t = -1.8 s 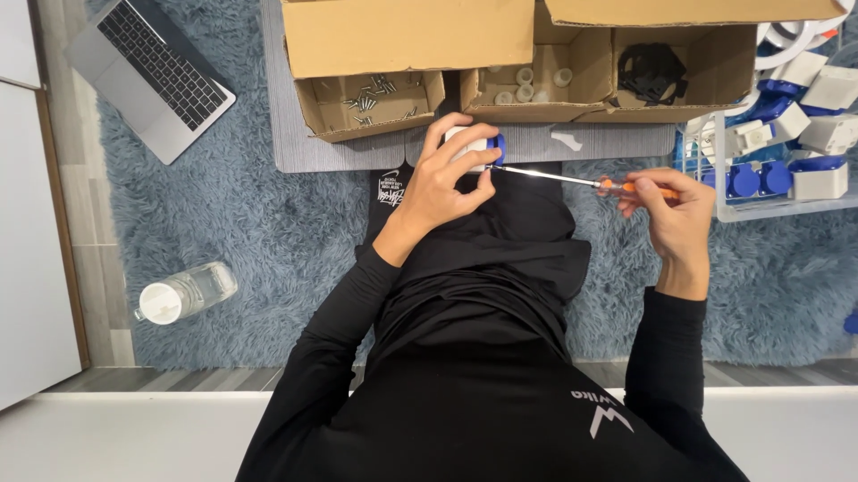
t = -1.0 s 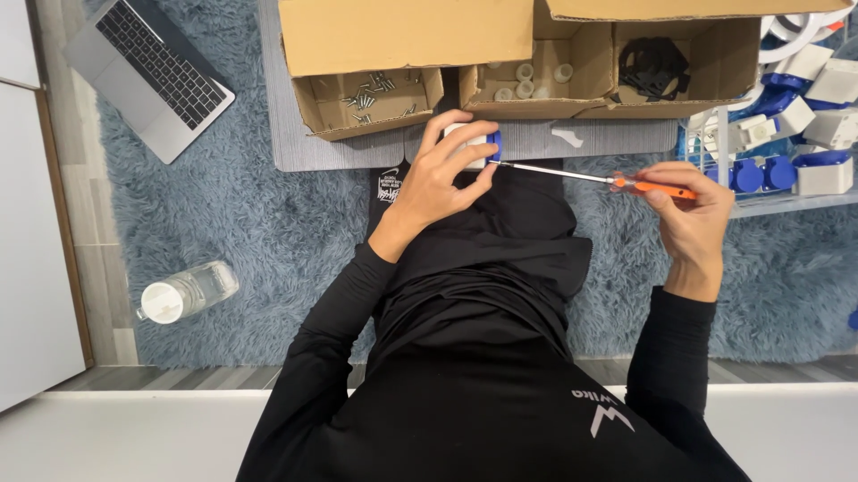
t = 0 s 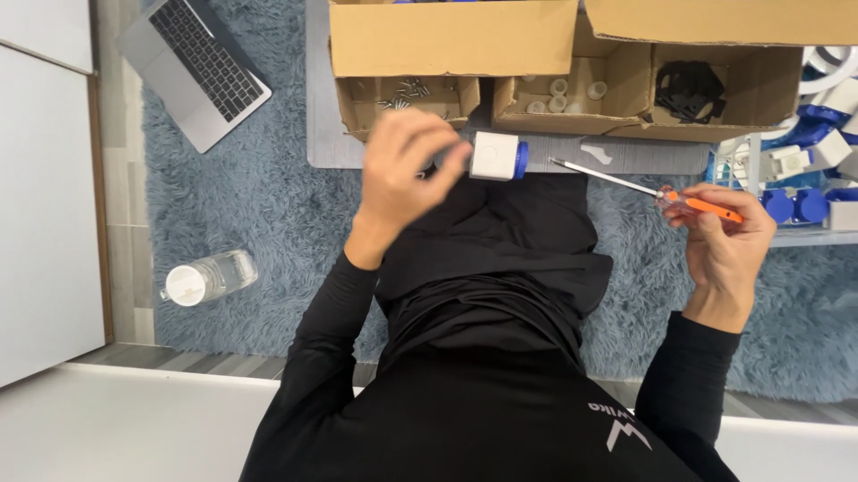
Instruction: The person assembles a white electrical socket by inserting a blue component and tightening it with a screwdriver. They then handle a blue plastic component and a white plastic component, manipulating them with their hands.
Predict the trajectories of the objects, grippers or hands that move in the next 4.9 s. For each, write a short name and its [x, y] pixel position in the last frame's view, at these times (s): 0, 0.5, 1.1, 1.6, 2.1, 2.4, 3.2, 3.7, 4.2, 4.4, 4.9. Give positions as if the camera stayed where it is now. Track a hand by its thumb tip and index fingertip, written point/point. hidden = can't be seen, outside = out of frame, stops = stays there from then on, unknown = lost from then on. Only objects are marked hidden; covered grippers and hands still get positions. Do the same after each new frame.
orange-handled screwdriver: [657, 193] [658, 189] [639, 198] [631, 197] [626, 196] [622, 199] [614, 203] [621, 199] stops
left hand: [466, 144]/[453, 140] [515, 179]/[503, 131] [507, 175]/[505, 167] [521, 180]/[524, 161] stops
right hand: [702, 212]/[701, 197] [719, 206]/[721, 197] [701, 209]/[704, 201] [690, 206]/[693, 199] [682, 199]/[681, 195] [673, 199]/[666, 199] [673, 191]/[641, 206] [652, 220]/[667, 201] [652, 213]/[660, 199] [670, 201]/[654, 194] [647, 220]/[661, 192]

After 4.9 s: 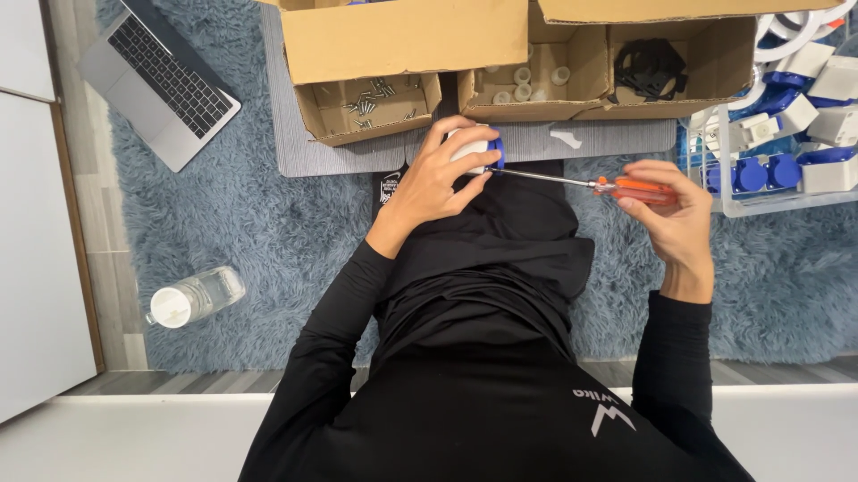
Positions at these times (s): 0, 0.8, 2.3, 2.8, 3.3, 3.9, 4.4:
orange-handled screwdriver: [593, 185] [590, 188] [590, 182] [592, 184] [590, 185] [608, 187] [611, 194]
left hand: [488, 171]/[497, 157] [484, 168]/[496, 159] [483, 165]/[496, 157] [483, 165]/[495, 156] [485, 166]/[494, 157] [494, 166]/[498, 160] [492, 177]/[495, 175]
right hand: [619, 202]/[630, 173] [630, 182]/[622, 181] [620, 200]/[626, 174] [620, 201]/[628, 187] [623, 197]/[630, 179] [637, 199]/[643, 183] [639, 197]/[645, 180]

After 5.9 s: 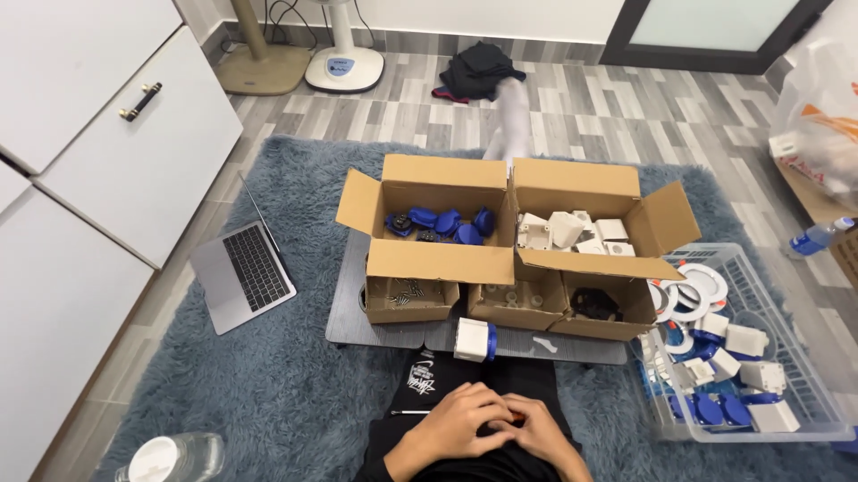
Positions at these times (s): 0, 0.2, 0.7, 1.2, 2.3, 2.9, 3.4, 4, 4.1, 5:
orange-handled screwdriver: [463, 415] [464, 414] [449, 392] [450, 380] [450, 380] [480, 374] hidden hidden hidden hidden
blue socket insert with flip lid and black back: [492, 341] [492, 341] [492, 341] [492, 341] [492, 341] [492, 341] [491, 334] [499, 364] [490, 372] [488, 376]
left hand: [512, 437]/[512, 420] [499, 427]/[500, 414] [486, 394]/[481, 387] [486, 371]/[479, 375] [493, 388]/[485, 386] [490, 382]/[491, 376] [482, 344]/[481, 326] [475, 359]/[479, 344] [468, 362]/[486, 352] [477, 379]/[488, 354]
right hand: [490, 422]/[493, 422] [486, 415]/[488, 408] [483, 403]/[479, 384] [478, 386]/[484, 371] [487, 391]/[488, 393] [503, 360]/[506, 339] [480, 347]/[492, 318] [482, 381]/[508, 336] [477, 390]/[501, 341] [508, 354]/[503, 356]

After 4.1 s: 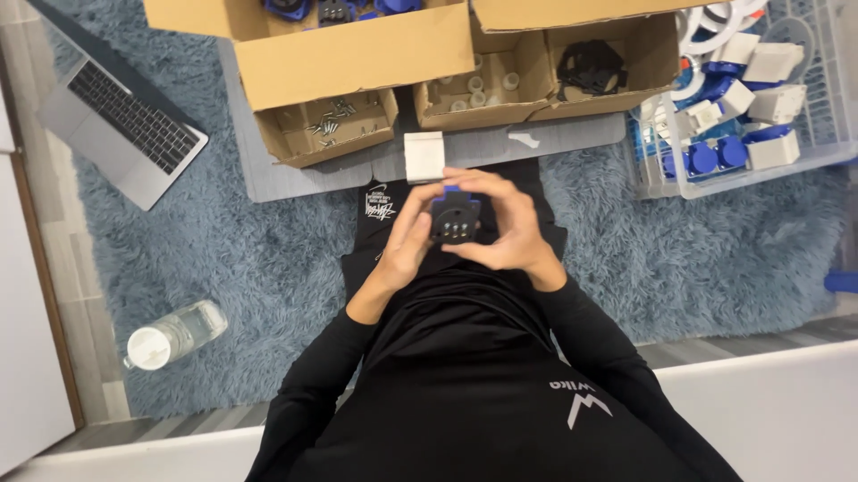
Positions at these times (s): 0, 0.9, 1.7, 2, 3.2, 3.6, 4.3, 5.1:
orange-handled screwdriver: hidden hidden [442, 201] [442, 201] [456, 233] [496, 192] [490, 183] [483, 179]
blue socket insert with flip lid and black back: [456, 217] [455, 222] [401, 202] [394, 205] [349, 183] [361, 173] [385, 167] [389, 170]
left hand: [425, 215]/[447, 192] [442, 228]/[451, 190] [391, 217]/[389, 173] [373, 216]/[387, 180] [334, 214]/[353, 152] [405, 220]/[353, 151] [407, 182]/[387, 149] [412, 173]/[397, 150]
right hand: [441, 251]/[462, 185] [473, 204]/[466, 207] [673, 59]/[667, 48] [582, 124]/[579, 114] [464, 239]/[445, 226] [505, 206]/[488, 174] [515, 183]/[491, 174] [506, 172]/[479, 166]

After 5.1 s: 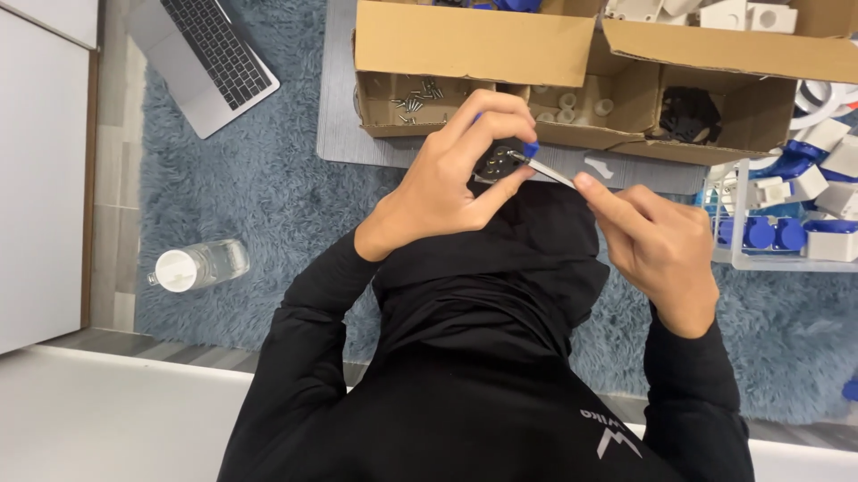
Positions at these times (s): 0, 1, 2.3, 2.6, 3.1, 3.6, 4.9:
orange-handled screwdriver: [585, 190] [576, 185] [580, 187] [576, 185] [578, 185] [582, 187] [612, 172]
blue socket insert with flip lid and black back: [504, 157] [494, 144] [502, 139] [507, 141] [510, 141] [511, 140] [505, 116]
left hand: [532, 165]/[532, 139] [514, 140]/[512, 124] [520, 141]/[520, 124] [526, 146]/[527, 129] [530, 148]/[529, 129] [529, 146]/[532, 126] [538, 145]/[537, 70]
right hand: [602, 190]/[582, 177] [596, 183]/[576, 174] [590, 186]/[581, 173] [589, 183]/[578, 174] [590, 181]/[581, 174] [586, 189]/[586, 172] [605, 170]/[612, 157]

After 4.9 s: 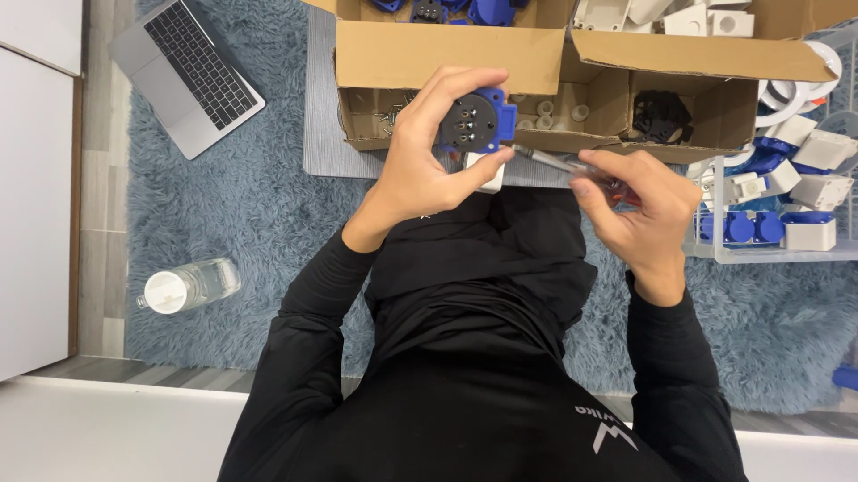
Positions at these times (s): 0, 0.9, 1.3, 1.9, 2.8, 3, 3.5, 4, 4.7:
orange-handled screwdriver: [585, 171] [545, 217] [547, 208] [595, 169] [590, 179] [581, 185] [558, 194] [556, 202] [557, 204]
blue socket insert with flip lid and black back: [477, 122] [519, 160] [519, 156] [526, 153] [530, 154] stops
left hand: [511, 148]/[504, 77] [501, 141]/[541, 124] [500, 144]/[547, 100] [502, 119]/[547, 110] [509, 116]/[556, 118] [510, 116]/[553, 115] [517, 123]/[553, 105] [529, 138]/[558, 94] [533, 146]/[559, 96]
right hand: [578, 170]/[585, 157] [493, 180]/[546, 141] [514, 161]/[545, 129] [545, 181]/[566, 109] [528, 193]/[564, 124] [511, 193]/[556, 122] [499, 186]/[555, 122] [505, 187]/[561, 122] [507, 189]/[562, 128]

